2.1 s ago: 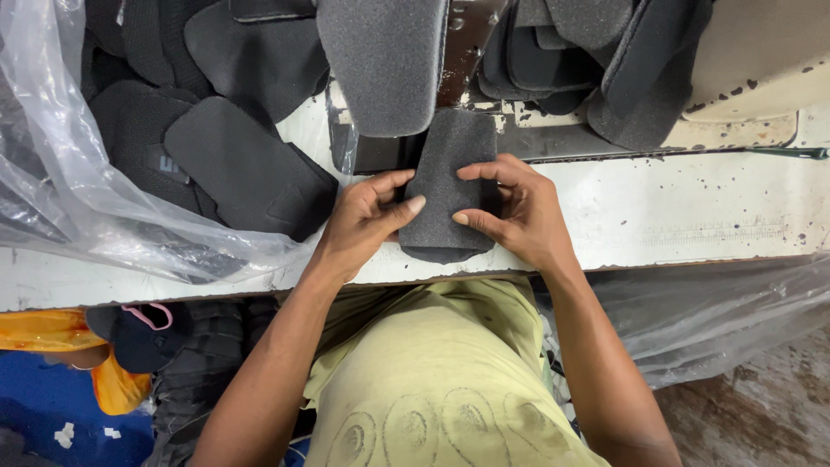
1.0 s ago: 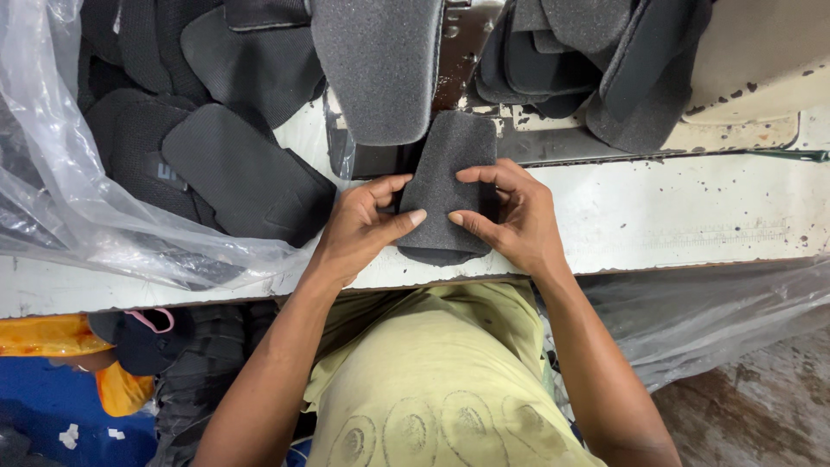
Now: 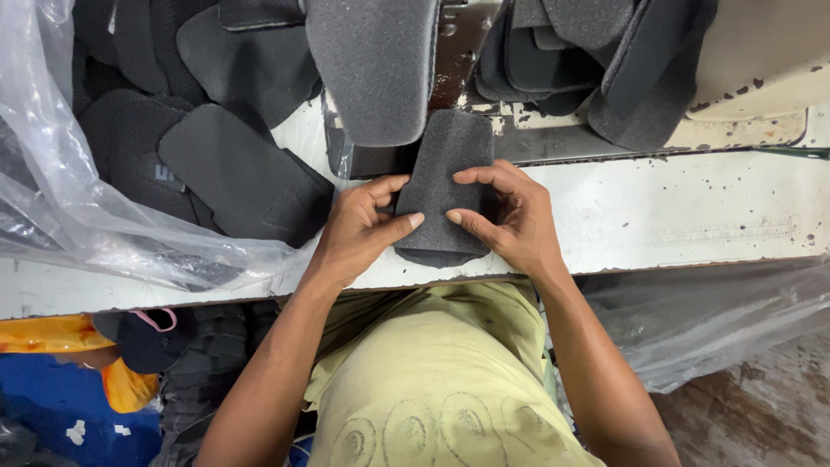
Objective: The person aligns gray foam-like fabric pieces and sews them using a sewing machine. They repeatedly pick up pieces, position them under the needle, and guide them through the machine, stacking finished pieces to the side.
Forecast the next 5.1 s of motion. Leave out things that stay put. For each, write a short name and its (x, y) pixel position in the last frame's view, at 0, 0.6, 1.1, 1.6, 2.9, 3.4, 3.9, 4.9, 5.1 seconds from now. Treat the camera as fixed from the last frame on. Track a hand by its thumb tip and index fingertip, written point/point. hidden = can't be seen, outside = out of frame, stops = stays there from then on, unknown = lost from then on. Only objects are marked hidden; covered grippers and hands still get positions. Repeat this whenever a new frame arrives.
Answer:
gray foam piece with black fabric backing: (446, 187) (450, 190) (468, 229) (484, 237) (404, 82) (400, 57) outside outside outside
left hand: (419, 219)/(423, 182) (413, 226)/(384, 144) (431, 265)/(390, 165) (435, 285)/(513, 248) (424, 160)/(401, 9) (371, 110)/outside (315, 37)/outside (312, 33)/outside (335, 92)/outside
right hand: (449, 218)/(457, 180) (471, 184)/(499, 125) (506, 190)/(518, 172) (493, 192)/(506, 177) (468, 11)/outside outside outside outside outside

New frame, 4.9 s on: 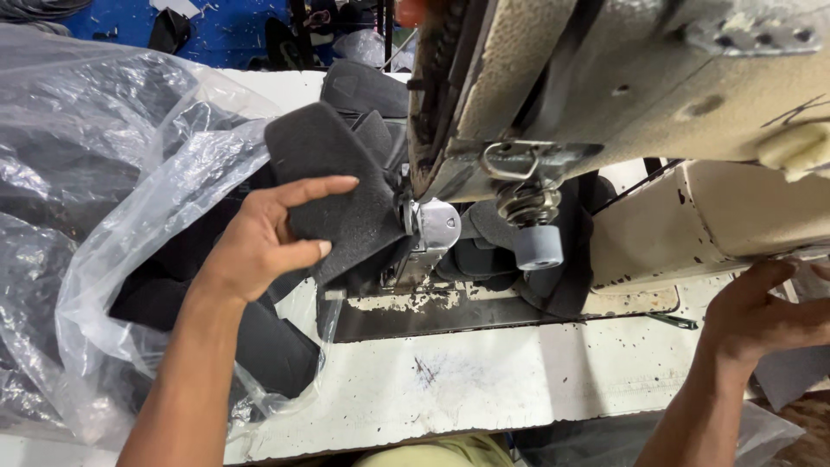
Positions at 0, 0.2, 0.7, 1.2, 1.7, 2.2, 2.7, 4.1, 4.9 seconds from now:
gray foam piece with black fabric backing: (340, 188) (321, 228) (326, 240) (326, 232) (329, 219) (334, 249) (359, 275) (379, 285) (375, 287)
left hand: (326, 255)/(355, 188) (341, 295)/(355, 232) (363, 289)/(359, 226) (376, 274)/(357, 214) (283, 233)/(237, 189) (281, 294)/(255, 248) (330, 333)/(304, 289) (379, 348)/(369, 294) (375, 347)/(356, 293)
right hand: (791, 287)/(802, 278) (789, 284)/(797, 281) (814, 269)/(821, 272) (811, 270)/(815, 262) (818, 261)/outside (808, 265)/(818, 269) stops

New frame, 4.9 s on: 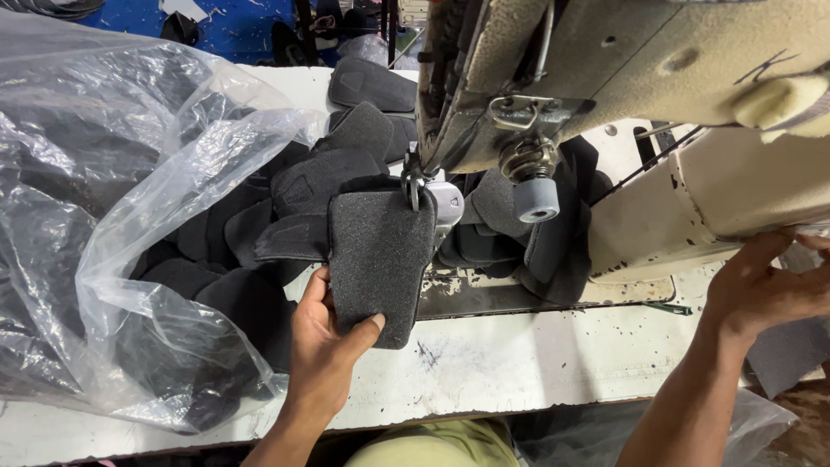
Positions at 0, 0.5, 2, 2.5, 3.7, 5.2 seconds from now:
gray foam piece with black fabric backing: (380, 263) (380, 250) (385, 237) (369, 252) (393, 248) (391, 246)
left hand: (380, 319)/(362, 269) (377, 304)/(362, 253) (378, 306)/(364, 270) (387, 352)/(386, 328) (374, 227)/(384, 231) (398, 239)/(392, 229)
right hand: (791, 253)/(794, 251) (792, 252)/(795, 245) (793, 250)/outside (798, 255)/(819, 242) (799, 248)/outside (812, 247)/(804, 237)

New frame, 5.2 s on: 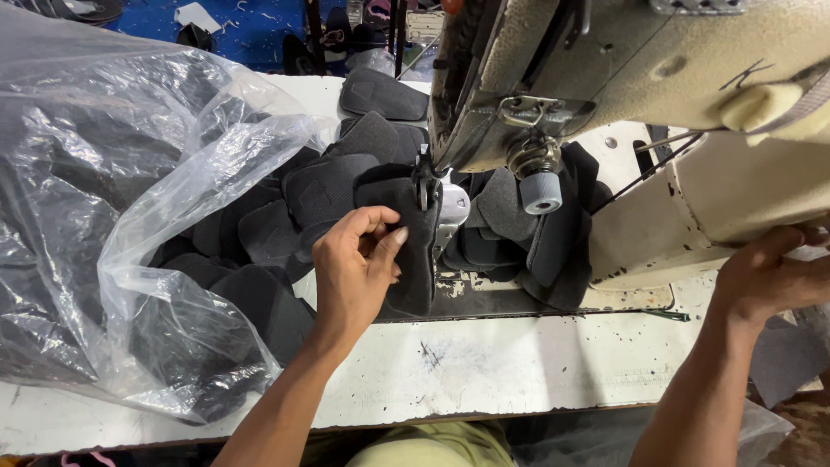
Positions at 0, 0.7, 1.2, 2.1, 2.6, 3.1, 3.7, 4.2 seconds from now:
gray foam piece with black fabric backing: (397, 237) (403, 236) (395, 238) (386, 237) (382, 234) (376, 226) (372, 212) (380, 218)
left hand: (404, 231)/(398, 222) (400, 251)/(402, 259) (366, 256)/(346, 241) (386, 250)/(375, 228) (379, 252)/(347, 250) (380, 249)/(369, 235) (383, 229)/(371, 217) (390, 234)/(379, 220)
right hand: (802, 247)/(794, 237) (797, 246)/(818, 219) (795, 248)/(814, 217) (787, 243)/(816, 208) (787, 250)/(815, 220) (781, 248)/(783, 234) (777, 244)/(786, 229) (748, 243)/(789, 233)

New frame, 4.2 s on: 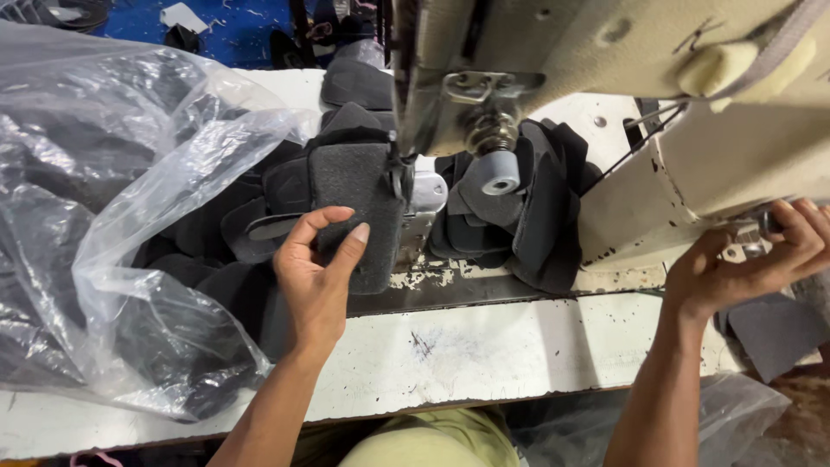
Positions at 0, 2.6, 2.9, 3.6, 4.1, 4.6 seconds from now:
gray foam piece with black fabric backing: (354, 214) (361, 193) (361, 193) (357, 190) (361, 189) (363, 190)
left hand: (364, 230)/(352, 217) (366, 287)/(361, 278) (368, 289)/(365, 279) (373, 290)/(369, 280) stops

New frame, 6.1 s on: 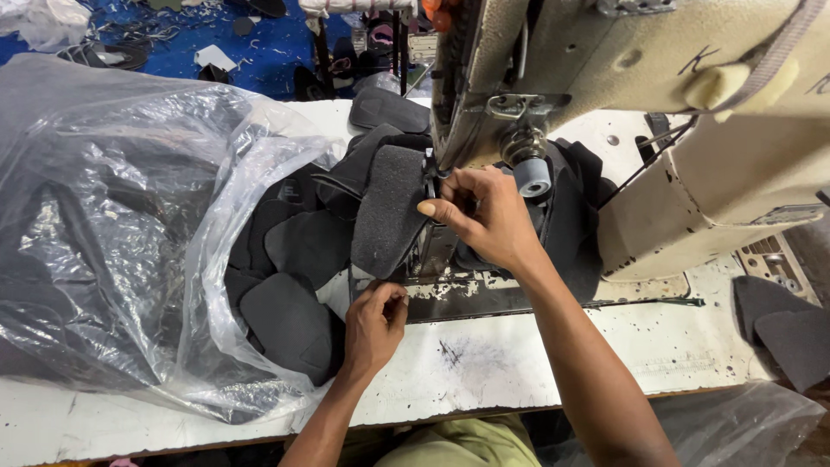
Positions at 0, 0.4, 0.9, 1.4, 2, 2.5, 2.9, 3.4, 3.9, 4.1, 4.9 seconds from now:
left hand: (404, 303)/(401, 295) (404, 302)/(401, 295) (404, 302)/(402, 295) (404, 304)/(402, 294) (401, 303)/(399, 293) (401, 304)/(398, 293) (397, 312)/(392, 299) (379, 294)/(335, 251) (395, 330)/(374, 298) (395, 331)/(377, 298) (399, 336)/(396, 321)
right hand: (419, 210)/(460, 214) (420, 209)/(462, 216) (428, 211)/(462, 217) (423, 208)/(469, 216) (419, 208)/(460, 220) (454, 205)/(459, 220) (522, 216)/(521, 214) (737, 234)/(747, 236) (742, 238)/(762, 232) (741, 244)/(764, 235) (529, 278)/(552, 234)

